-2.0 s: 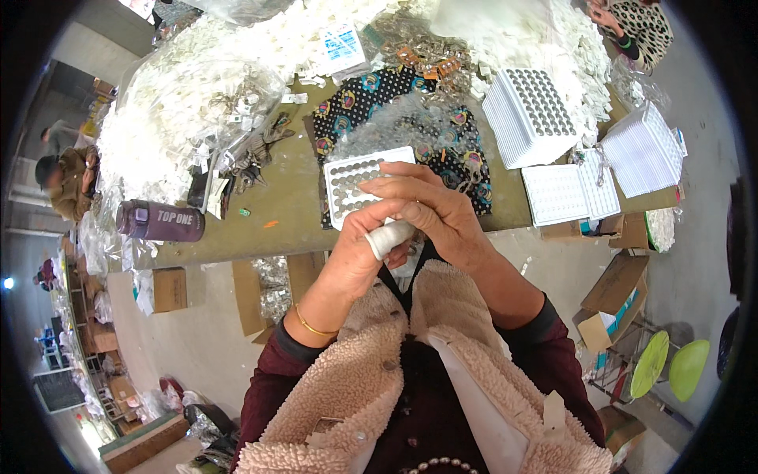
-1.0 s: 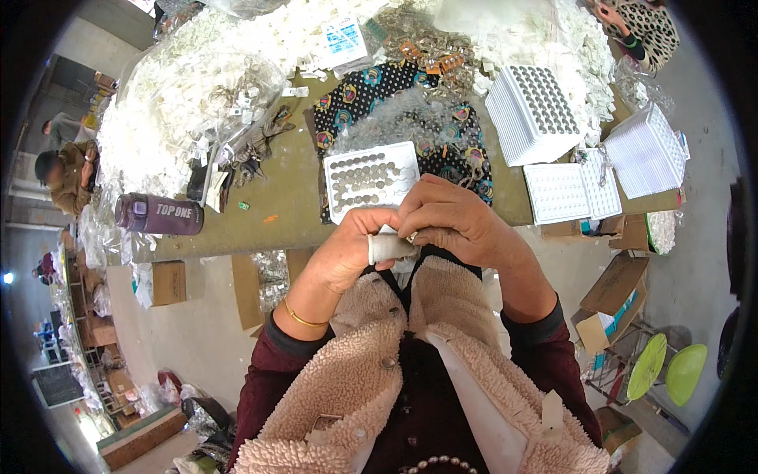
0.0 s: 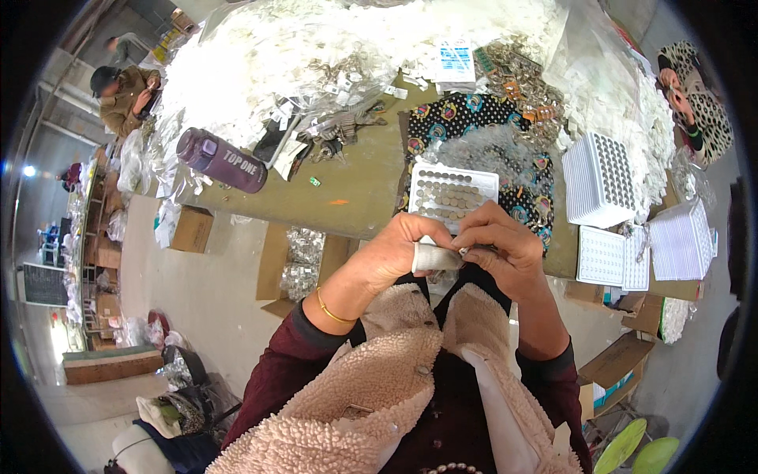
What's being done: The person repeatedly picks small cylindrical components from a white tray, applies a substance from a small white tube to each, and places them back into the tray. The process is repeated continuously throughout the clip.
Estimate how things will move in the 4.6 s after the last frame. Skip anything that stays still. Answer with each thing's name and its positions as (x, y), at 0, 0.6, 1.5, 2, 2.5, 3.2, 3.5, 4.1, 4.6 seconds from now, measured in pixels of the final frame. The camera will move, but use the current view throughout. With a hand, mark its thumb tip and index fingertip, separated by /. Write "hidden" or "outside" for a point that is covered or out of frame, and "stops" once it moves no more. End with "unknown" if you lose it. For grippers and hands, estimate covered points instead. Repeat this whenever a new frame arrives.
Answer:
LED string light with small white battery case: (454, 254) (431, 252) (447, 254) (438, 255) (453, 249) (482, 244) (488, 256) (487, 274) (478, 258)
small silver button cell: (463, 250) (449, 232) hidden hidden hidden hidden hidden hidden hidden
left hand: (448, 259)/(453, 253) (420, 254)/(422, 253) (447, 237)/(452, 243) (442, 235)/(448, 241) (458, 236)/(466, 239) (484, 228)/(491, 227) (484, 253)/(494, 255) (484, 272)/(490, 268) (458, 255)/(463, 245)
right hand: (462, 258)/(458, 242) (461, 226)/(445, 221) (642, 244)/(649, 238) (554, 223)/(557, 216) (526, 214)/(535, 212) (488, 256)/(498, 243) (498, 252)/(494, 235) (489, 277)/(497, 259) (491, 262)/(499, 245)

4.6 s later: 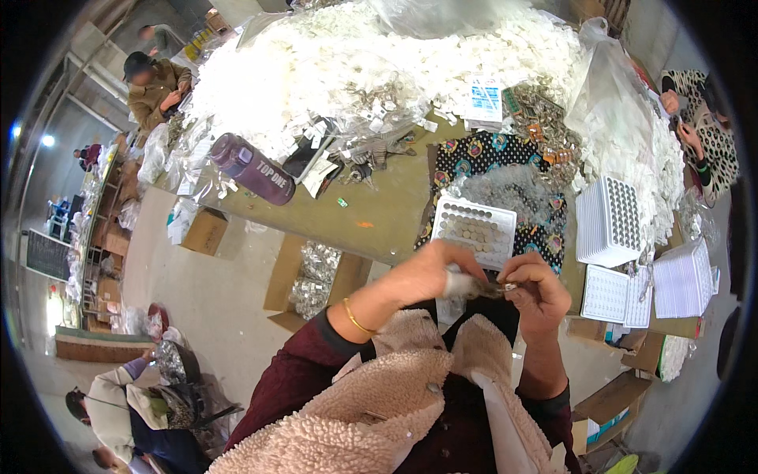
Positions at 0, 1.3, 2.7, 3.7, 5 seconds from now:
LED string light with small white battery case: (491, 289) (435, 238) (479, 274) (487, 254) (473, 252)
left hand: (473, 285)/(478, 276) (407, 234)/(418, 227) (478, 275)/(478, 269) (483, 259)/(479, 254) (461, 262)/(469, 255)
right hand: (505, 293)/(513, 278) (478, 273)/(478, 260) (490, 279)/(490, 253) (494, 266)/(499, 270) (468, 279)/(482, 265)

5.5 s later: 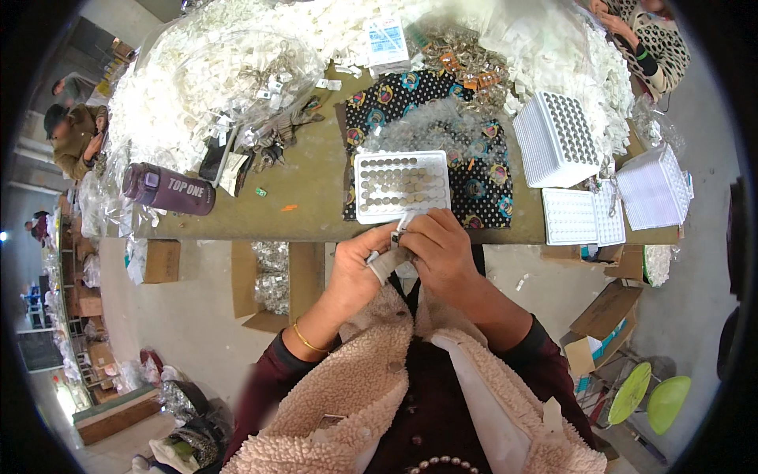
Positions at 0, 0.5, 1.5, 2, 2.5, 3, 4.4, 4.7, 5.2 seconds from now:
LED string light with small white battery case: (398, 235) (390, 213) (392, 201) (401, 203) (401, 204) (403, 203) (397, 200) (401, 202) (404, 209)
left hand: (406, 253)/(407, 224) (390, 227)/(397, 219) (395, 213)/(402, 201) (405, 218)/(413, 216) (403, 221)/(415, 223) (402, 220)/(414, 213) (399, 216)/(406, 208) (403, 219)/(411, 212) (403, 226)/(408, 219)
right hand: (410, 249)/(405, 241) (425, 181)/(432, 178) (429, 184)/(428, 175) (412, 211)/(418, 198) (412, 213)/(415, 202) (416, 208)/(417, 200) (415, 199)/(423, 194) (410, 209)/(418, 200) (420, 208)/(419, 197)

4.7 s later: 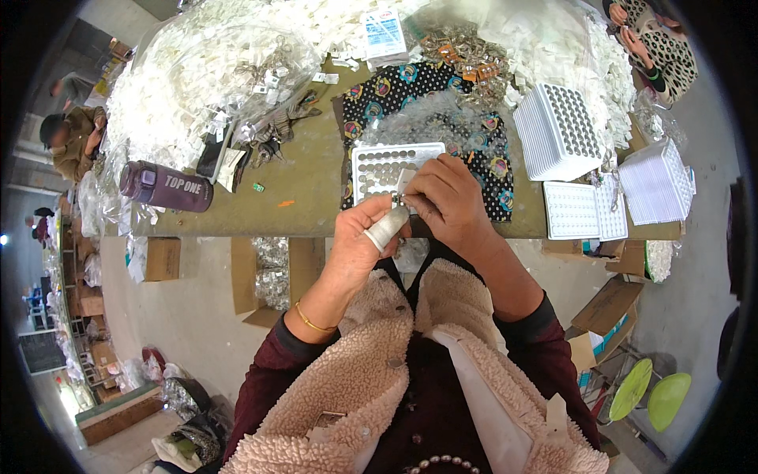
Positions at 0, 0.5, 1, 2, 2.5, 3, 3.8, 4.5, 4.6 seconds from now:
LED string light with small white battery case: (399, 196) (402, 203) (413, 213) (422, 239) (416, 248) (424, 250) (424, 233) (449, 209) (451, 209)
left hand: (402, 213)/(409, 206) (402, 220)/(406, 213) (406, 225)/(419, 218) (392, 216)/(408, 225) (382, 204)/(407, 225) (396, 211)/(412, 221) (401, 217)/(413, 213) (433, 199)/(446, 200) (435, 199)/(448, 199)
right hand: (409, 202)/(417, 194) (419, 202)/(417, 191) (419, 202)/(418, 195) (412, 227)/(422, 204) (409, 230)/(411, 199) (415, 228)/(421, 204) (483, 167)/(488, 164) (483, 172)/(484, 169) (482, 174)/(482, 170)

